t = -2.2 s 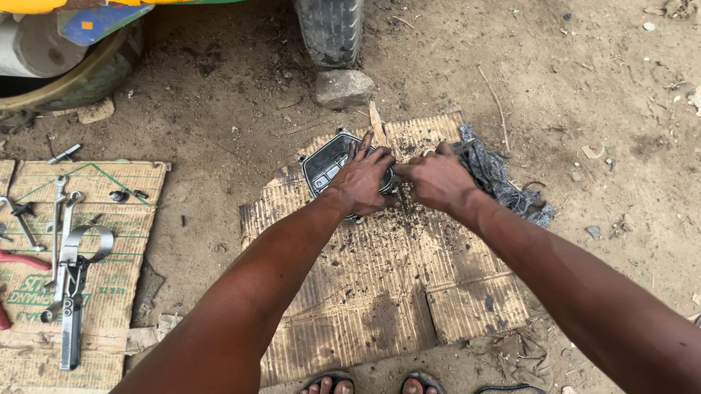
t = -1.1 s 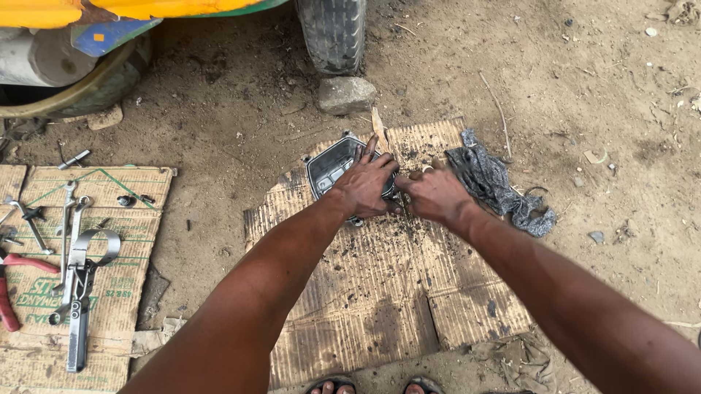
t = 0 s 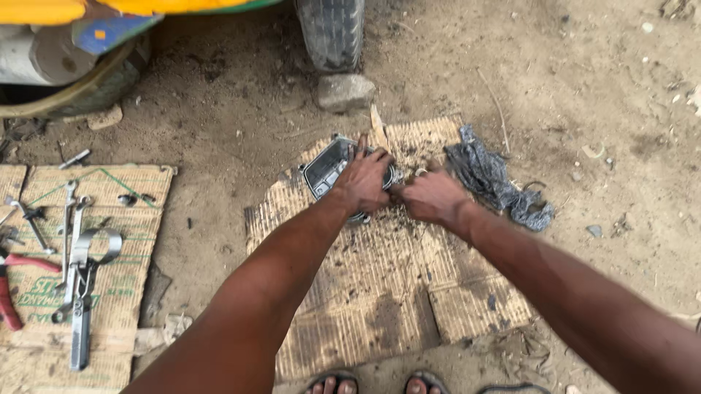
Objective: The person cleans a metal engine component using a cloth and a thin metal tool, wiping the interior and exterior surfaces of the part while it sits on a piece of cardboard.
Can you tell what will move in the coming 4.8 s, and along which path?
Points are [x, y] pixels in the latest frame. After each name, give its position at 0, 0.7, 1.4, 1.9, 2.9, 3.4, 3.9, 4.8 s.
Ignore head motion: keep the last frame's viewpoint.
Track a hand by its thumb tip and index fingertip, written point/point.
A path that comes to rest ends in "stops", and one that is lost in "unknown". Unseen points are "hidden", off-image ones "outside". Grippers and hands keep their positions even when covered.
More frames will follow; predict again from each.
silver metal engine cover: [342, 175] [349, 198] [361, 203] [365, 203] [362, 205] [364, 202] stops
thin flat metal blade: [399, 199] [393, 174] hidden hidden [426, 164] [404, 182] stops
left hand: [400, 205]/[389, 151] [385, 178]/[359, 145] [379, 173]/[346, 179] [378, 172]/[349, 176] [378, 176]/[347, 155] [366, 176]/[356, 149] [384, 173]/[365, 151] [379, 172]/[357, 150]
right hand: [413, 192]/[402, 200] [399, 169]/[400, 170] [395, 164]/[395, 166] [394, 163]/[398, 169] [419, 164]/[426, 158] [412, 185]/[408, 188] [417, 182]/[416, 187] [415, 183]/[412, 181]

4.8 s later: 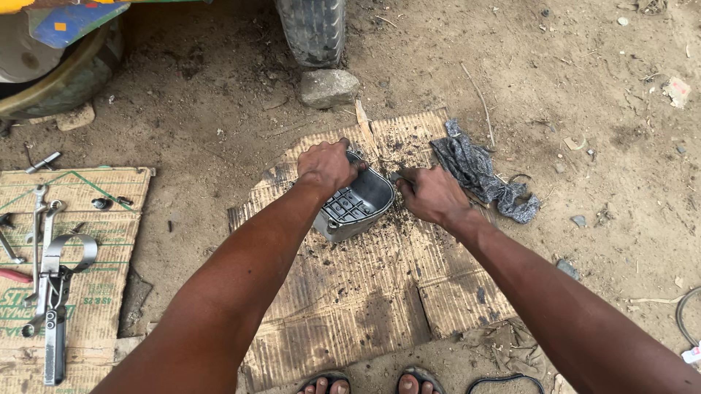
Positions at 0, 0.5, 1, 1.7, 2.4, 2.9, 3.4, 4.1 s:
grey patterned cloth rag: [480, 173] [480, 173] [480, 173] [480, 173] [435, 164] [375, 183] [380, 188] [361, 149]
thin flat metal blade: [394, 180] hidden hidden hidden [451, 214] stops
left hand: [365, 170]/[342, 148] [372, 170]/[343, 164] [364, 170]/[342, 156] [358, 173]/[340, 156] [357, 176]/[335, 164] [337, 177]/[332, 156] [358, 174]/[336, 151] [369, 182]/[340, 168]
right hand: [400, 180]/[398, 179] [408, 192]/[410, 191] [408, 183]/[403, 185] [405, 175]/[415, 186] [437, 173]/[436, 159] [378, 168]/[381, 163] [378, 186]/[378, 180] [374, 155]/[371, 141]

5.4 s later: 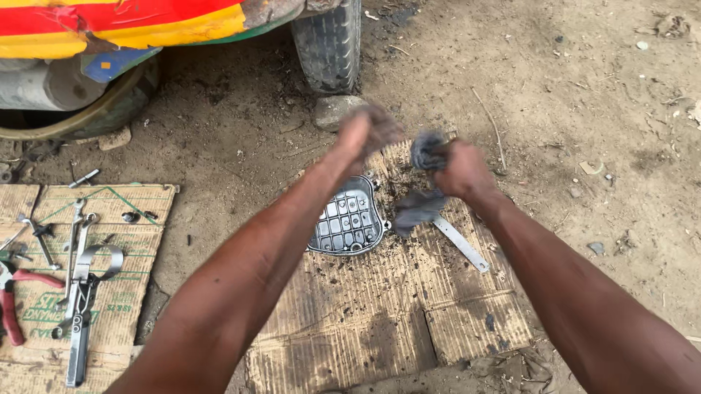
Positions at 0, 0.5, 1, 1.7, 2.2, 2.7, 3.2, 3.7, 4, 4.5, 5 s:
silver metal engine cover: [344, 217] [343, 216] [374, 176] [386, 189] [371, 174] [374, 180] [369, 193] [379, 176] [389, 181] [392, 179] [378, 185]
grey patterned cloth rag: [424, 181] [391, 181] [405, 161] [418, 167] [419, 161] [449, 152] [439, 163] [400, 147] [427, 161] [428, 160] [398, 159]
left hand: [376, 117]/[385, 112] [377, 181]/[363, 180] [383, 159]/[392, 129] [381, 192]/[399, 155] [371, 184]/[371, 134] [358, 183]/[379, 145] [358, 160]/[364, 140] [371, 178]/[373, 126] [412, 202]/[388, 126] [405, 203]/[388, 140] [397, 208]/[395, 145]
right hand: [422, 169]/[428, 162] [411, 188]/[399, 176] [413, 126]/[415, 119] [421, 169]/[423, 148] [417, 179]/[419, 157] [444, 172]/[448, 140] [437, 161]/[437, 156] [401, 156]/[407, 153] [423, 172]/[423, 154] [428, 171]/[438, 155] [389, 175]/[401, 150]

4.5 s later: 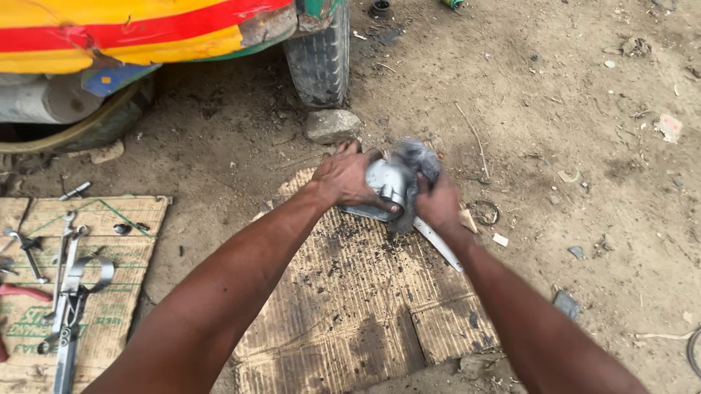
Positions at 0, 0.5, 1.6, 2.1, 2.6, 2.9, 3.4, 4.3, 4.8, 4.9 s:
silver metal engine cover: [379, 192] [366, 198] [349, 196] [344, 200] [361, 191] [371, 190] [378, 175] [380, 180] [375, 182] [368, 185]
grey patterned cloth rag: [414, 173] [384, 172] [366, 164] [353, 164] [386, 154] [400, 166] [360, 213] [364, 220] [362, 230] [372, 213]
left hand: [392, 215]/[375, 154] [384, 220]/[382, 159] [371, 192]/[352, 158] [373, 201]/[359, 158] [378, 149]/[371, 131] [393, 151]/[375, 131] [385, 173]/[370, 144] [379, 186]/[364, 150] [373, 195]/[356, 153] [367, 193]/[347, 151]
right hand: [414, 184]/[424, 169] [377, 187]/[388, 164] [372, 145]/[386, 149] [358, 165]/[361, 156] [396, 190]/[387, 172] [397, 206]/[395, 190] [380, 208]/[376, 186] [368, 212]/[368, 179] [370, 227]/[364, 221] [391, 211]/[390, 208]

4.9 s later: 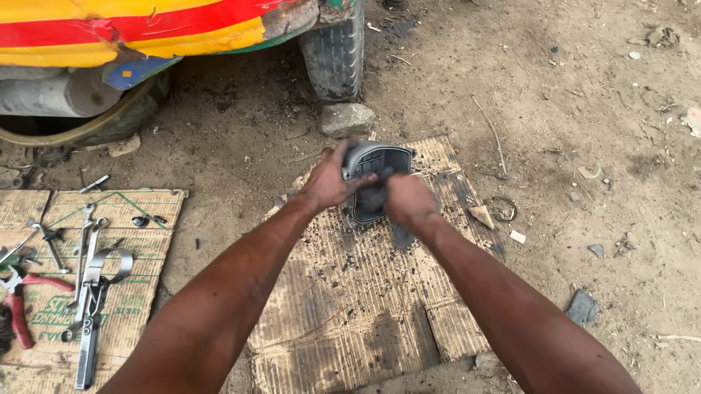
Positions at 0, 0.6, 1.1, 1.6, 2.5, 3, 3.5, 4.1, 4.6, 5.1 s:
silver metal engine cover: [377, 177] [367, 179] [374, 178] [384, 179] [378, 192] [392, 171] [392, 179] [410, 189] [408, 194] [392, 212]
grey patterned cloth rag: [381, 206] [383, 220] [368, 212] [353, 211] [395, 172] [410, 198] [412, 188] [430, 186] [494, 211] [540, 266]
thin flat metal blade: [456, 241] [456, 241] [456, 241] [456, 241] [456, 241] [456, 241] [456, 241] [456, 241] [456, 241] [443, 229]
left hand: [377, 186]/[356, 143] [350, 150]/[341, 147] [358, 139]/[353, 151] [364, 139]/[367, 139] [393, 141]/[373, 143] [405, 183]/[375, 137] [415, 203]/[392, 131] [421, 214]/[403, 142] [388, 209]/[411, 152] [417, 171]/[399, 178]
right hand: [400, 204]/[400, 200] [392, 203]/[384, 198] [388, 218]/[369, 213] [364, 224]/[343, 210] [413, 196]/[391, 184] [421, 207]/[423, 202] [401, 166]/[408, 156] [430, 168]/[435, 151] [480, 188]/[496, 208] [451, 246]/[456, 238]

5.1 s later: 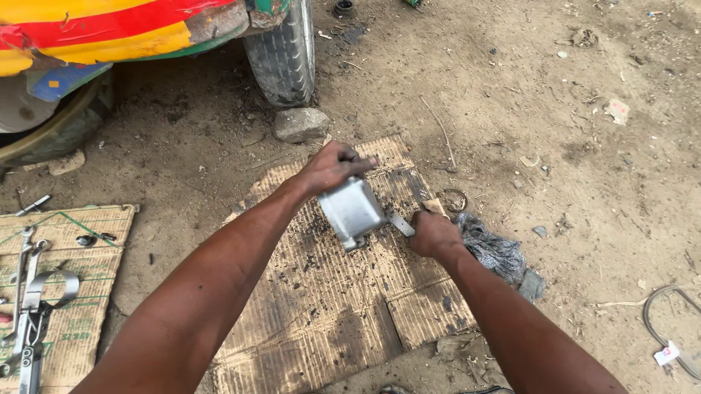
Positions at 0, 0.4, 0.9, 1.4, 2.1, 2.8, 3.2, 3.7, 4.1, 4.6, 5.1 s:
silver metal engine cover: [352, 210] [343, 210] [347, 208] [349, 211] [353, 206] [366, 208] [355, 213] [349, 213] [350, 214] [350, 215] [357, 215]
grey patterned cloth rag: [495, 253] [495, 253] [489, 253] [469, 246] [420, 246] [416, 240] stops
thin flat metal blade: [402, 224] [424, 171] hidden hidden hidden [449, 122] [398, 131] [386, 136] [372, 126] [382, 133] [366, 126]
left hand: [373, 169]/[357, 177] [356, 154]/[351, 161] [371, 163]/[356, 168] [365, 166]/[351, 177] [364, 137]/[351, 163] [364, 151]/[362, 171] [358, 189]/[345, 170] [367, 220]/[347, 172] [370, 226]/[348, 170] [370, 224]/[346, 174] [380, 221]/[357, 174]
right hand: [411, 241]/[417, 233] [443, 183]/[437, 178] [458, 240]/[464, 253] [465, 239]/[475, 245] [411, 223]/[440, 231] [426, 127]/[411, 137] [380, 142]/[374, 153] [369, 158]/[367, 162] [358, 160]/[362, 164] [364, 166]/[364, 168] [362, 170]/[359, 166]

